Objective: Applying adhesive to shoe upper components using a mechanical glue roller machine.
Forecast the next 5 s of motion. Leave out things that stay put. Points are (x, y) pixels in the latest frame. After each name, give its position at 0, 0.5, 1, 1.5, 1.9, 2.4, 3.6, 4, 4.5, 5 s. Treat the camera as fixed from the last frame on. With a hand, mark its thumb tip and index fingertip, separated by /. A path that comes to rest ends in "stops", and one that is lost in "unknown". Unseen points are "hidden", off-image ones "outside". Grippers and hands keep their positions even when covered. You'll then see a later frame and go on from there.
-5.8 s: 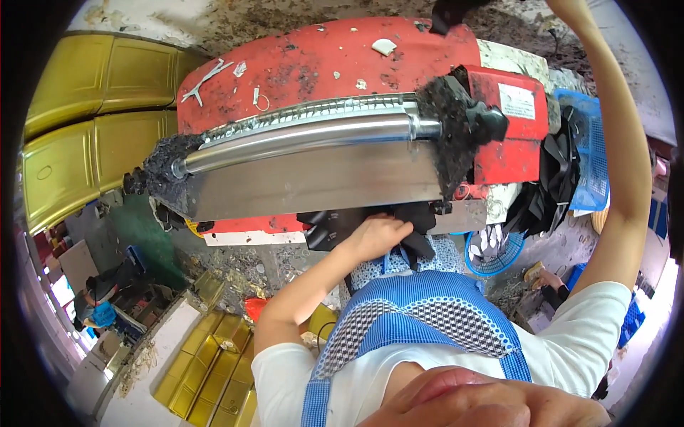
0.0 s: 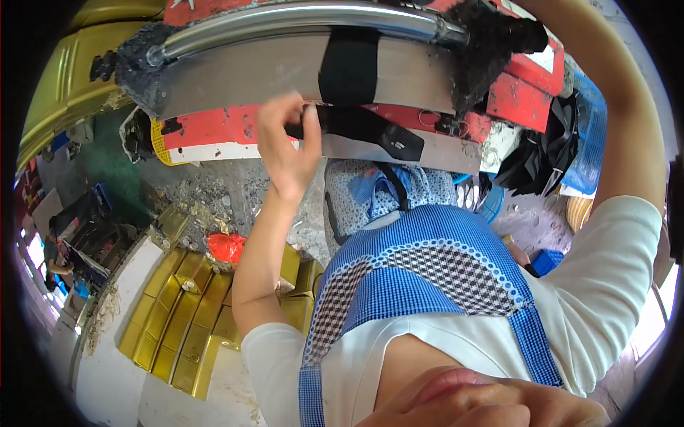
black shoe upper piece: (358, 126) (339, 128) (355, 120) (394, 33) hidden hidden hidden hidden hidden hidden
bundle of black shoe uppers: hidden hidden hidden hidden (241, 10) (327, 118) (461, 185) (472, 236) (497, 231) (536, 238)
white rubber band: hidden hidden hidden hidden hidden hidden (459, 175) (448, 236) (487, 228) (537, 237)
left hand: (322, 110)/(309, 94) (379, 139)/(391, 125) (357, 94)/(355, 82) (291, 93)/(262, 65) outside (284, 156)/(310, 80) (447, 190)/(476, 158) (449, 235)/(457, 221) (448, 234)/(464, 211) (442, 190)/(444, 182)

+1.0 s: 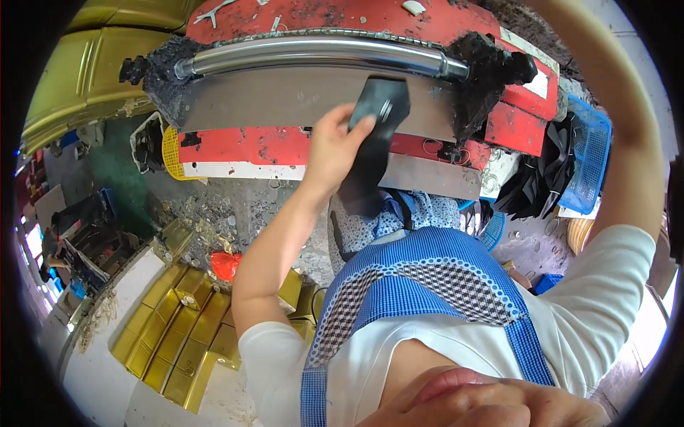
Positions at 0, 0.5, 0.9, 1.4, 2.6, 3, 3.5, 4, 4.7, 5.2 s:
black shoe upper piece: (371, 144) (410, 68) hidden hidden hidden hidden hidden hidden hidden hidden
bundle of black shoe uppers: hidden hidden (324, 49) (360, 137) (464, 208) (473, 256) (497, 253) (535, 260) (457, 255) hidden
white rubber band: hidden hidden hidden hidden (462, 197) (450, 256) (487, 250) (536, 260) (458, 253) hidden
left hand: (374, 121)/(372, 110) (317, 115)/(293, 87) (391, 41)/outside (328, 163)/(349, 106) (451, 212)/(478, 183) (451, 255)/(459, 242) (451, 256)/(466, 235) (446, 215)/(448, 208) (405, 215)/(405, 210) (379, 204)/(377, 200)
right hand: outside outside (552, 161)/(604, 160) (474, 155)/(479, 154) (450, 272)/(471, 210) (467, 268)/(495, 253) (520, 270)/(525, 265) (540, 289)/(545, 289) (462, 265)/(466, 264) (417, 212)/(421, 210)

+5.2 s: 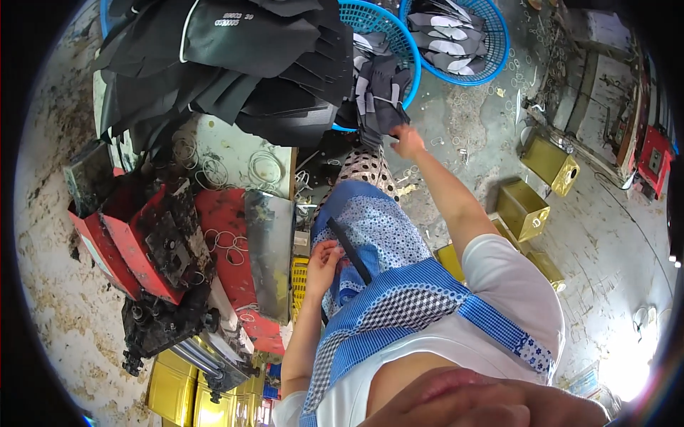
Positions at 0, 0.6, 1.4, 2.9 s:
bundle of black shoe uppers: (214, 37) (214, 37) (162, 143) (261, 290)
white rubber band: (186, 30) (186, 30) (148, 165) (267, 358)
left hand: (339, 249)/(339, 244) (329, 258)/(326, 246) (191, 240)/(206, 185) (281, 292)/(259, 288)
right hand: (396, 141)/(395, 132) (367, 29)/(366, 28) (134, 155)/(151, 109) (221, 348)/(197, 265)

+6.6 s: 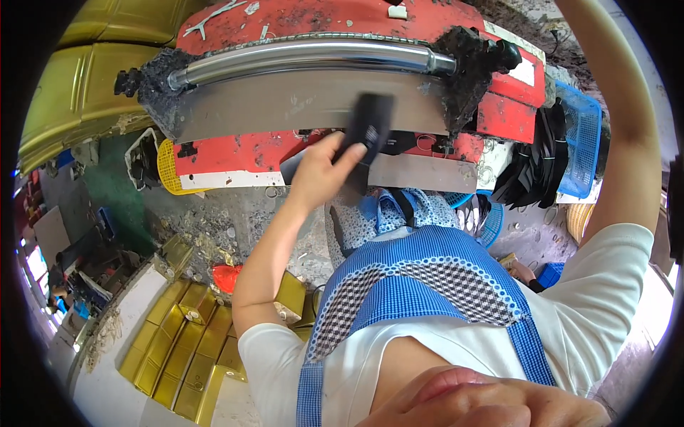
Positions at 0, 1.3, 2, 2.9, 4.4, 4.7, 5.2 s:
bundle of black shoe uppers: (393, 143) hidden hidden hidden (532, 146) stops
black shoe upper piece: hidden (359, 142) (360, 13) hidden hidden hidden hidden
bundle of black shoe uppers: hidden hidden hidden hidden (562, 130) (552, 166) (467, 136)
white rubber band: hidden hidden hidden hidden (574, 144) (576, 189) (521, 172)
left hand: (366, 156)/(361, 154) (366, 136)/(366, 128) (369, 56)/(358, 30) (460, 175)/(461, 174) (433, 177)/(433, 172) (543, 197)/(556, 166) (521, 185)/(517, 157)

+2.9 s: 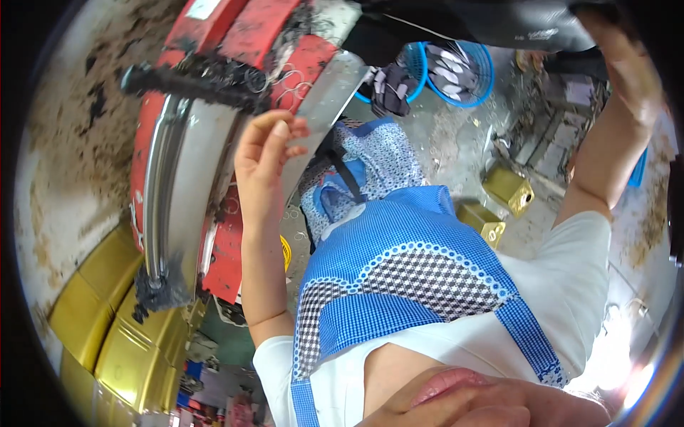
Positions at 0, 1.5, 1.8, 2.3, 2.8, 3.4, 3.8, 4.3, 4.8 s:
bundle of black shoe uppers: hidden outside outside (283, 66) (320, 91) (258, 198) (289, 162) (286, 171) (273, 196)
white rubber band: hidden outside outside (255, 60) hidden hidden hidden hidden hidden
left hand: (276, 125)/(287, 114) (302, 131)/(302, 125) outside (283, 57)/(268, 40) (336, 211)/(323, 167) (251, 261)/(240, 246) (287, 226)/(284, 222) (292, 150)/(269, 142) (258, 291)/(260, 298)

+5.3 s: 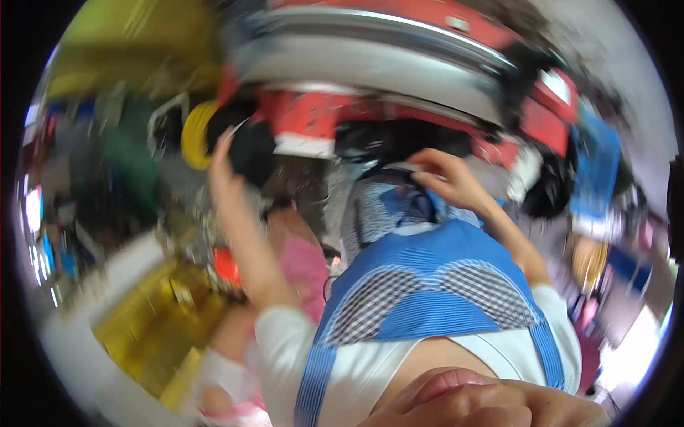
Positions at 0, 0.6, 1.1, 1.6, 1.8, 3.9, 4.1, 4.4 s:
bundle of black shoe uppers: (398, 141) (398, 141) (398, 141) (410, 141) (416, 150) (453, 132) stops
bundle of wide black shoe uppers: (244, 144) (642, 225) (531, 177) (533, 184) stops
black shoe upper piece: hidden hidden hidden hidden hidden (407, 145) (415, 117) (416, 87)
left hand: (231, 136)/(235, 135) (558, 167)/(570, 138) (557, 346)/(568, 353) (447, 182)/(457, 177) (434, 152)/(450, 132) (418, 135)/(416, 124) (421, 86)/(413, 79) (410, 152)/(409, 142)
right hand: (418, 178)/(412, 167) (594, 201)/(604, 164) (531, 175)/(544, 181) (460, 152)/(461, 157) (456, 163)/(464, 161) unknown

